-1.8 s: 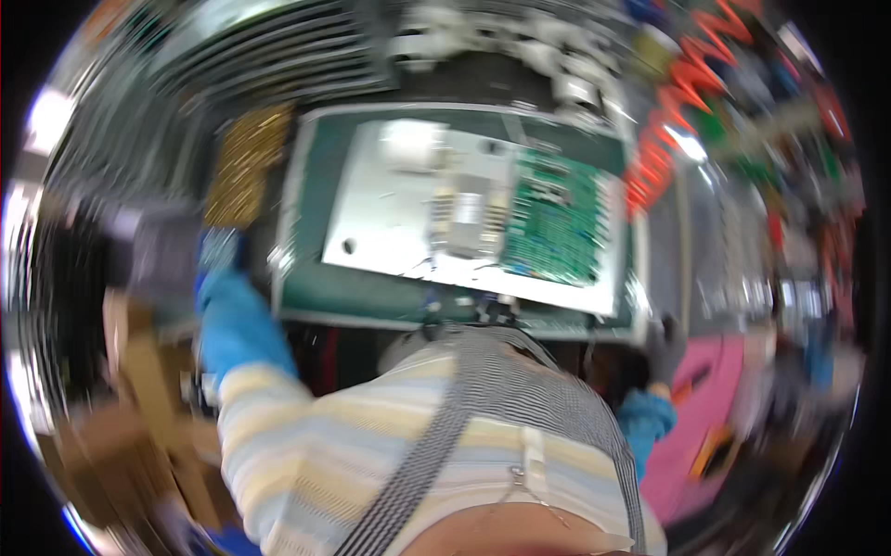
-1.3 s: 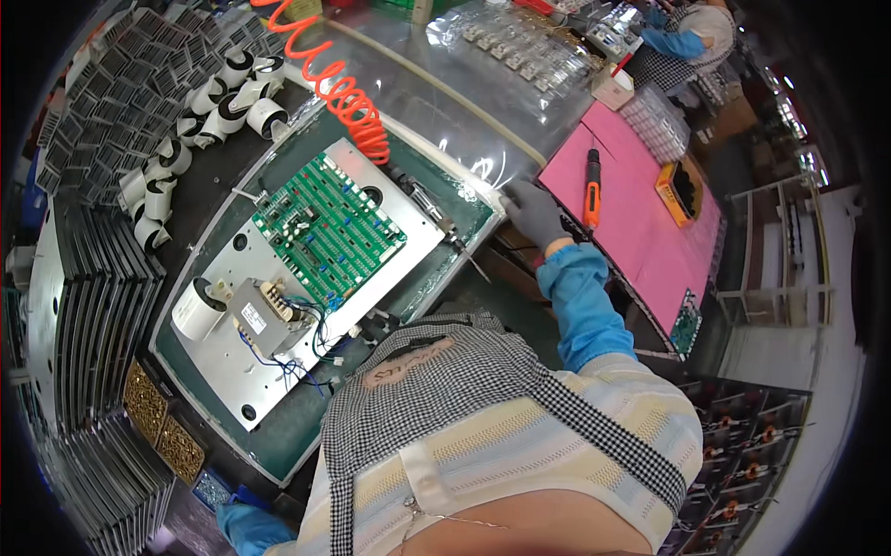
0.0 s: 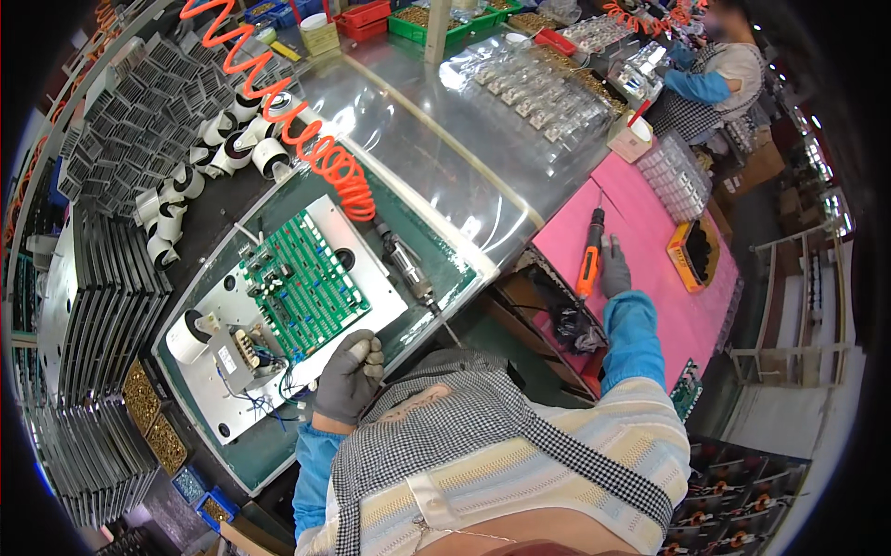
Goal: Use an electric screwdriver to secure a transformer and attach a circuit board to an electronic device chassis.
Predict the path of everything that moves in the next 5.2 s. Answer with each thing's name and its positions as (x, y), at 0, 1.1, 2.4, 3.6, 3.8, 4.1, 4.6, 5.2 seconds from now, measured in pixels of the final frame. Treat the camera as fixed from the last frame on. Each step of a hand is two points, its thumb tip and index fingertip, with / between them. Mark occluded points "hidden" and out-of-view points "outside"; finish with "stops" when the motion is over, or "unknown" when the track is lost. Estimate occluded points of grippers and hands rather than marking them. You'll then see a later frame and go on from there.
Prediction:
orange and black electric screwdriver: (592, 256) (435, 305) (278, 282) (194, 214) (190, 210) (180, 207) (150, 204) (260, 198)
left hand: (358, 345)/(369, 335) (356, 354)/(354, 344) (314, 353)/(316, 343) (298, 367)/(297, 361) (301, 366)/(303, 362) (300, 364)/(305, 361) (297, 369)/(304, 368) (299, 365)/(303, 350)
right hand: (607, 263)/(605, 236) (469, 292)/(423, 265) (325, 241)/(305, 193) (201, 213)/(210, 199) (193, 225)/(204, 207) (183, 231)/(190, 207) (165, 245)/(158, 208) (229, 267)/(230, 212)

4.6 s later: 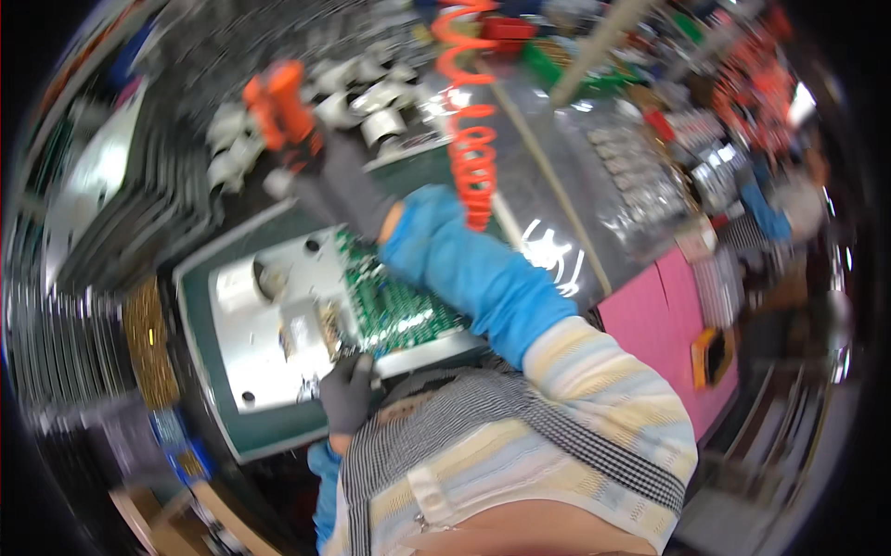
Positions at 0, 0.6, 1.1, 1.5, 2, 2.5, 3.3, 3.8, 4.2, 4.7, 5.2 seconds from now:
orange and black electric screwdriver: (288, 122) (496, 208) (477, 230) (473, 229) (485, 221) (484, 232) (487, 232) (485, 247) (499, 258) (505, 261) (505, 268)
left hand: (364, 360)/(366, 359) (380, 361)/(386, 345) (384, 361)/(379, 355) (389, 358)/(383, 350) (388, 358)/(379, 351) (389, 355)/(381, 349) (389, 354)/(381, 349) (390, 359)/(381, 358) (382, 360)/(376, 358) (389, 365)/(383, 364) (391, 366)/(385, 364)
right hand: (281, 178)/(289, 132) (446, 267)/(448, 199) (427, 293)/(433, 251) (428, 287)/(434, 245) (445, 258)/(454, 226) (447, 269)/(454, 233) (449, 268)/(455, 236) (450, 281)/(456, 250) (464, 293)/(471, 258) (470, 297)/(475, 263) (468, 304)/(474, 267)

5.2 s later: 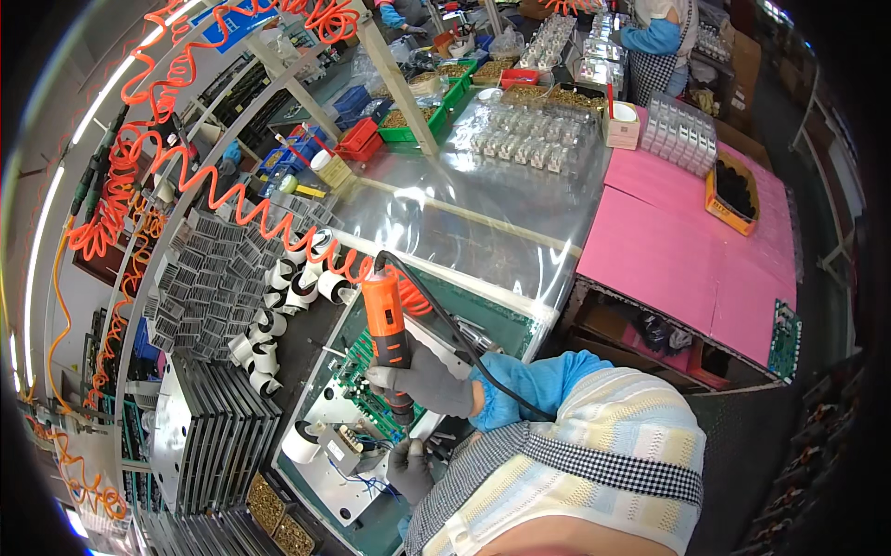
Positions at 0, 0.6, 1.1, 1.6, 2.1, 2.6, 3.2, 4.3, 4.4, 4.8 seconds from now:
orange and black electric screwdriver: (388, 336) (384, 318) (388, 271) (397, 267) (404, 267) (410, 311) (408, 324) (377, 356) (380, 355) (388, 346)
left hand: (415, 442)/(415, 443) (408, 445)/(400, 440) (385, 456)/(388, 446) (389, 452)/(391, 441) (381, 457)/(384, 444) (396, 451)/(401, 443) (401, 459)/(408, 446) (389, 442)/(409, 438) (390, 442)/(410, 435) (389, 435)/(404, 431)
right hand: (372, 376)/(373, 350) (363, 355)/(362, 330) (360, 301)/(366, 245) (367, 298)/(374, 242) (383, 302)/(376, 295) (391, 354)/(377, 295) (398, 373)/(367, 323) (367, 402)/(344, 346) (367, 401)/(345, 344) (367, 389)/(355, 333)

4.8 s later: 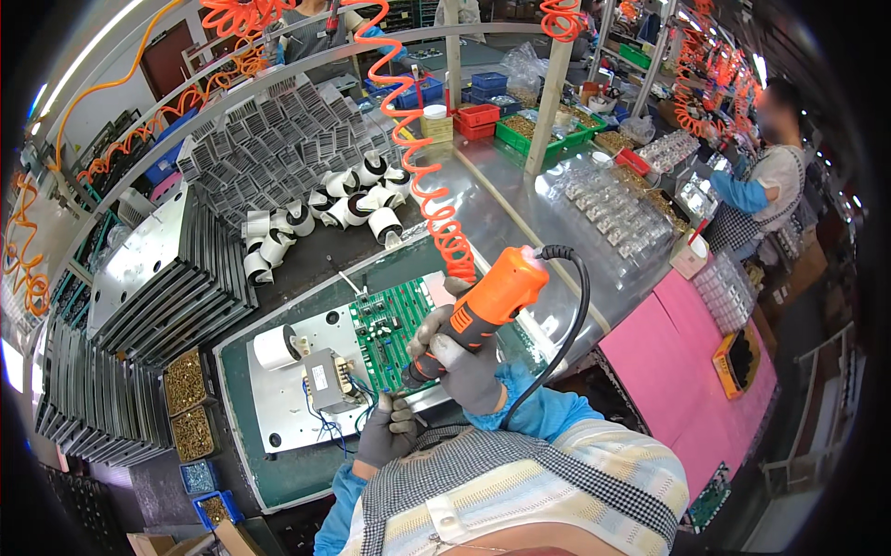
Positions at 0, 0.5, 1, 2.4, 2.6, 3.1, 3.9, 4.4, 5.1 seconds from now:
orange and black electric screwdriver: (477, 316) (475, 337) (449, 336) (380, 341) (396, 337) (398, 336) (464, 218) (449, 219) (470, 215)
left hand: (377, 393)/(393, 397) (376, 397)/(389, 410) (372, 402)/(390, 401) (361, 407)/(378, 406) (362, 406)/(378, 405) (360, 404)/(382, 401) (367, 412)/(379, 407) stops
right hand: (432, 343)/(449, 285) (441, 347)/(435, 338) (435, 339)/(446, 280) (381, 351)/(372, 287) (389, 347)/(387, 285) (389, 343)/(394, 280) (443, 221)/(467, 190) (426, 226)/(442, 215) (449, 215)/(472, 186)

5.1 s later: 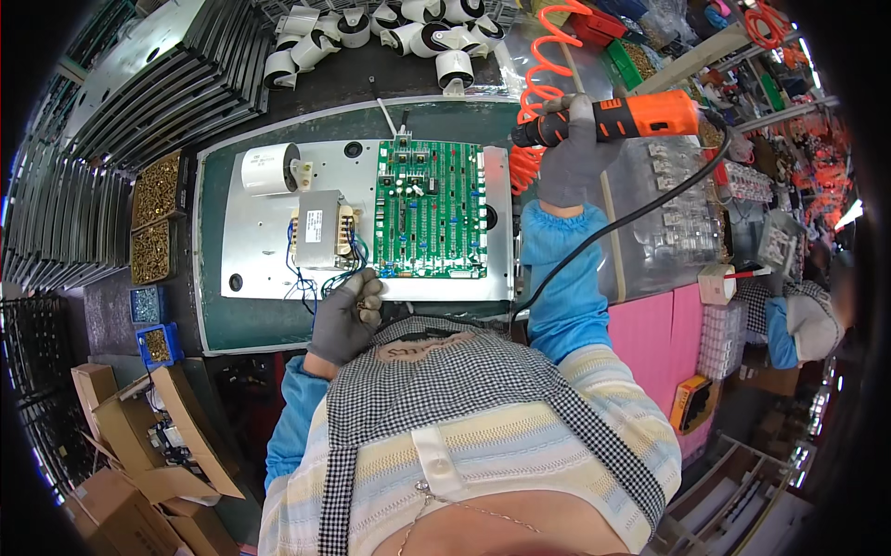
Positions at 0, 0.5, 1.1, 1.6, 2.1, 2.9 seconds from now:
orange and black electric screwdriver: (610, 120) (582, 78) (599, 83) (582, 261) (553, 275) hidden
left hand: (353, 277)/(371, 273) (353, 277)/(372, 273) (277, 310)/(289, 293) (165, 305)/(162, 307) (170, 316)/(170, 312) (355, 222)/(351, 166)
right hand: (579, 102)/(615, 88) (534, 79)/(554, 70) (569, 75)/(571, 63) (593, 248)/(585, 230) (563, 228)/(553, 217) (356, 161)/(367, 166)

